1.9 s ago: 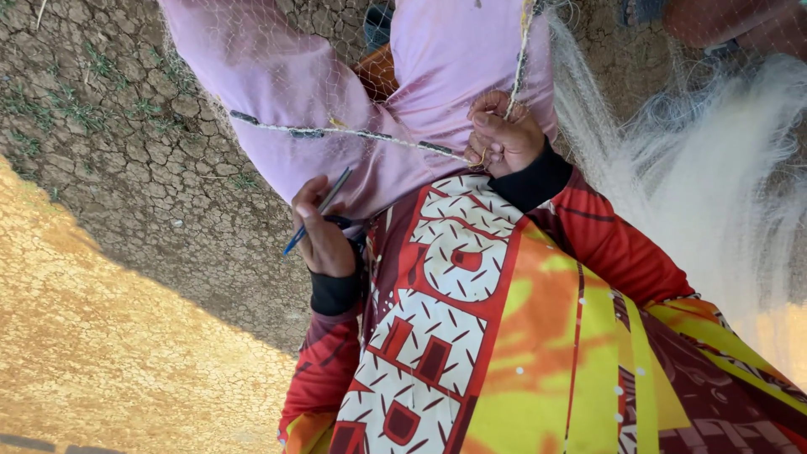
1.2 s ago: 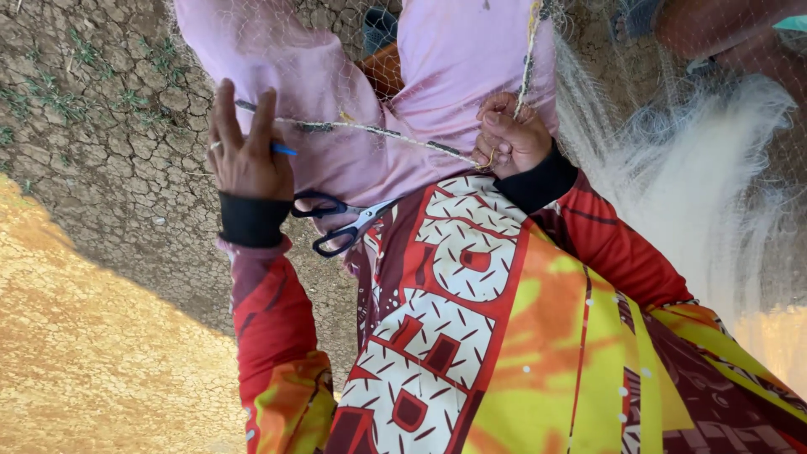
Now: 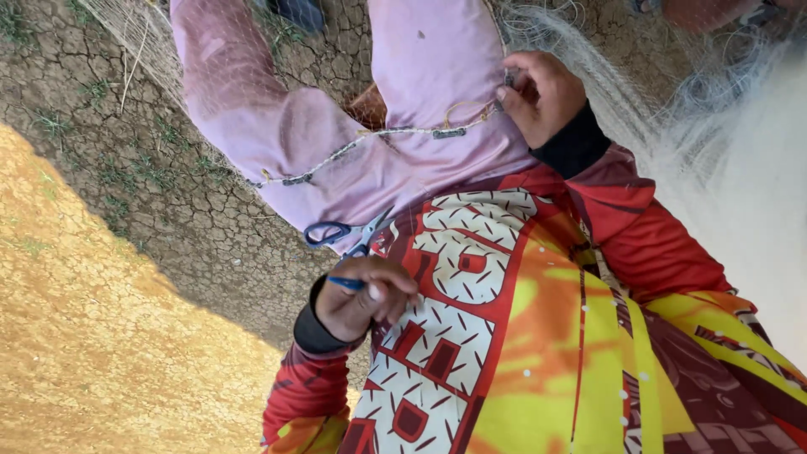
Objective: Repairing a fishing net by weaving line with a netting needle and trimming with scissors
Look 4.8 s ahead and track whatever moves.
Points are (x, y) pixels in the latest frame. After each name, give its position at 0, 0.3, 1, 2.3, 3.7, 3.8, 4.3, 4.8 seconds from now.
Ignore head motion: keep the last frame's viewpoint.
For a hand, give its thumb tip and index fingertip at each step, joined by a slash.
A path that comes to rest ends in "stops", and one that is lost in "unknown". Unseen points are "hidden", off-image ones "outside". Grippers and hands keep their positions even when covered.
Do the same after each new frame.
blue netting needle: (357, 285) (371, 300) (394, 301) (316, 199) (300, 197) (297, 198) (295, 194) (292, 185)
white fishing net with weighted rope: (410, 131) (405, 132) (389, 148) (15, 148) stops
left hand: (382, 287)/(409, 287) (394, 307)/(421, 311) (415, 305)/(438, 313) (321, 206)/(312, 186) (304, 202)/(289, 184) (302, 204)/(287, 185) (297, 195)/(286, 179) (295, 185)/(284, 169)
right hand: (500, 83)/(510, 62) (462, 111)/(461, 105) (397, 110)/(395, 118) (421, 68)/(434, 21) (381, 128)/(371, 110) (381, 125)/(372, 107) (382, 114)/(379, 101) (377, 115)/(372, 106)

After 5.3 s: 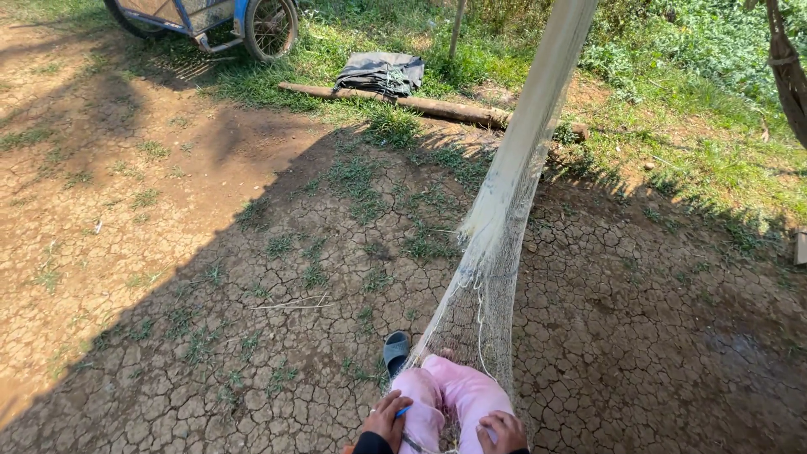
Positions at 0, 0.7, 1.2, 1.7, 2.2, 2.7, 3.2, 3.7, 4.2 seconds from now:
left hand: (404, 415)/(411, 401) (400, 409)/(406, 395) (397, 409)/(404, 395) (398, 409)/(405, 395) (399, 409)/(406, 395) (396, 408)/(400, 394) (390, 408)/(393, 395) stops
right hand: (478, 429)/(480, 423) (494, 429)/(496, 425) (496, 425)/(499, 423) (498, 426)/(499, 424) (500, 422)/(502, 421) (495, 414)/(498, 413) stops

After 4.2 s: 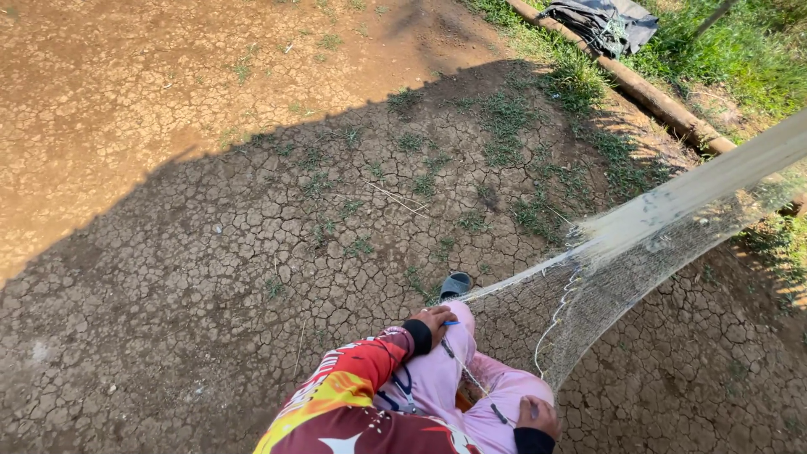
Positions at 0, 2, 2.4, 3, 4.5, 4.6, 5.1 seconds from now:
blue netting needle: (448, 324) (447, 319) (442, 313) (449, 311) (447, 291) (450, 288) (477, 453)
white fishing net with weighted rope: (574, 277) (574, 277) (574, 277) (574, 277) (551, 406) (560, 408) (594, 431)
left hand: (447, 326)/(455, 318) (448, 324)/(460, 319) (442, 317)/(455, 311) (454, 315)/(467, 308) (451, 296)/(456, 299) (455, 293)/(466, 295) outside/(504, 441)

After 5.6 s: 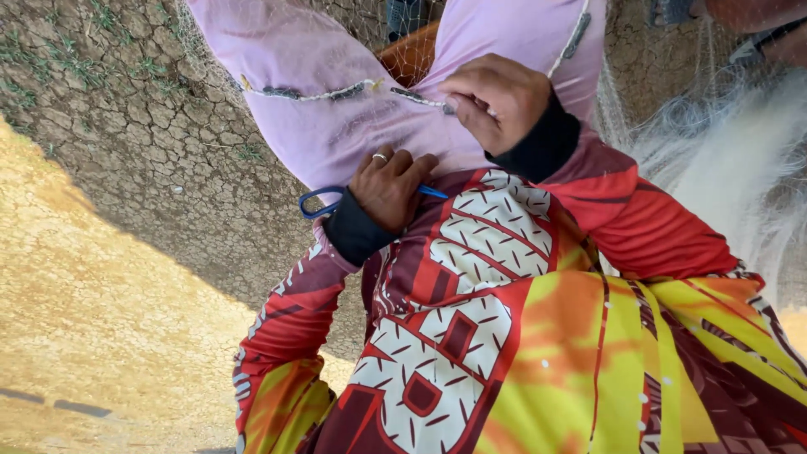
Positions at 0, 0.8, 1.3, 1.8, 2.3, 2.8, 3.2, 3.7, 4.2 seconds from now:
blue netting needle: (424, 190) (378, 149) (446, 279) (461, 297) (458, 268) (431, 168) (393, 78) (398, 58) (486, 85)
white fishing net with weighted rope: (403, 92) (426, 59) (422, 64) (422, 58) (474, 40) (482, 25) (466, 38) (473, 27) (462, 19)
left hand: (425, 176)/(432, 154) (385, 137)/(383, 94) (435, 278)/(465, 267) (452, 293)/(481, 282) (466, 254)/(482, 223) (467, 161)/(478, 159) (432, 78)/(425, 46) (391, 70)/(410, 64) (472, 74)/(460, 77)
right hand: (454, 101)/(447, 88) (429, 114)/(419, 93) (419, 125)/(439, 79) (450, 128)/(448, 121) (463, 43)/(459, 52) (445, 57)/(453, 28) (486, 68)/(470, 71) (493, 85)/(488, 84) (483, 107)/(487, 100)

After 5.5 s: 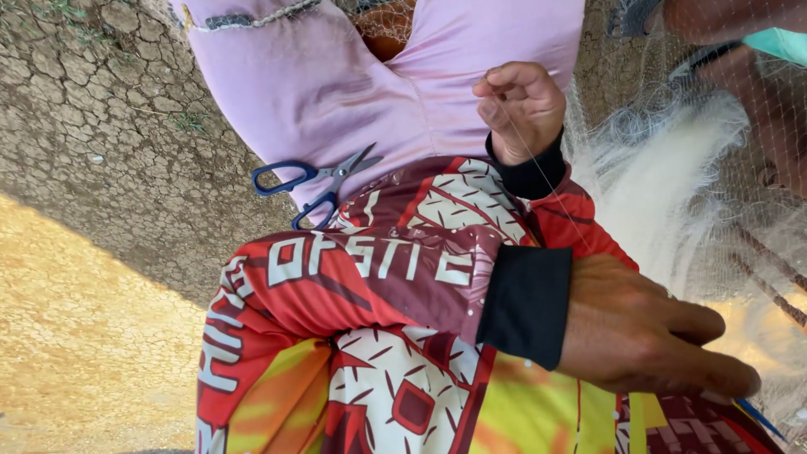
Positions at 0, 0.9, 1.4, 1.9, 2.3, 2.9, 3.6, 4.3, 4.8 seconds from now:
blue netting needle: (746, 407) (419, 115) (533, 244) (485, 211) (493, 226) (485, 235) (470, 104) (476, 82) (346, 107)
white fishing net with weighted rope: (385, 25) (383, 11) (387, 19) (383, 23) (379, 21) (379, 24) (377, 8) (376, 10) (371, 17)
left hand: (676, 331)/(718, 314) (437, 113)/(435, 103) (545, 236)/(546, 234) (465, 219)/(476, 197) (475, 238)/(482, 211) (462, 228)/(482, 218) (449, 82)/(432, 88) (485, 110)/(487, 49) (353, 126)/(358, 101)
right hand: (482, 105)/(497, 78) (489, 122)/(483, 120) (485, 107)/(479, 108) (479, 120)/(481, 118) (483, 129)/(481, 129) (490, 119)/(489, 118) (495, 116)/(501, 76) (473, 116)/(494, 62) (445, 101)/(475, 67)

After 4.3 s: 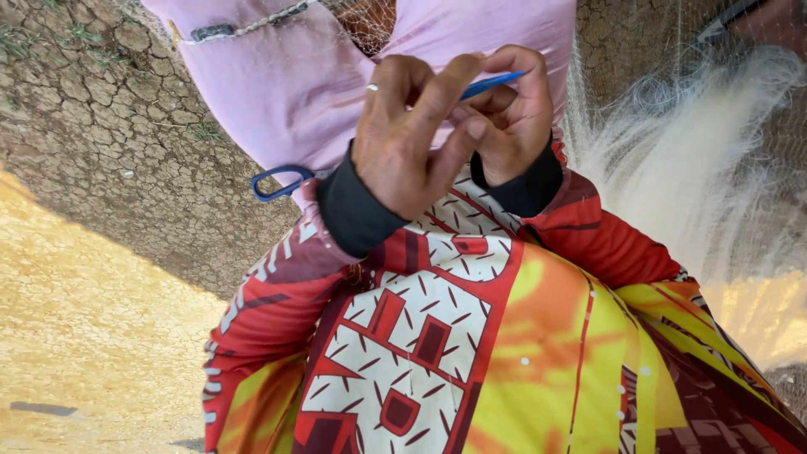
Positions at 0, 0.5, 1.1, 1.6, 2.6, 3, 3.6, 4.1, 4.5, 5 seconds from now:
blue netting needle: (467, 92) (332, 132) (430, 219) (424, 108) (670, 329) (374, 125) (429, 128) (452, 237) (491, 196) (508, 230)
left hand: (479, 119)/(474, 59) (339, 151)/(344, 124) (438, 239)/(438, 215) (378, 113)/(365, 131) (642, 336)/(663, 319) (422, 133)/(425, 116) (438, 136)/(450, 97) (454, 231)/(460, 216) (474, 212)/(496, 189) (486, 231)/(493, 222)
right hand: (470, 124)/(492, 64) (444, 108)/(470, 73) (424, 161)/(427, 153) (421, 158)/(419, 148) (466, 126)/(478, 96) (501, 110)/(493, 105) (485, 116)/(481, 112) (474, 87)/(473, 89) (478, 102)/(473, 102) (493, 133)/(482, 123)

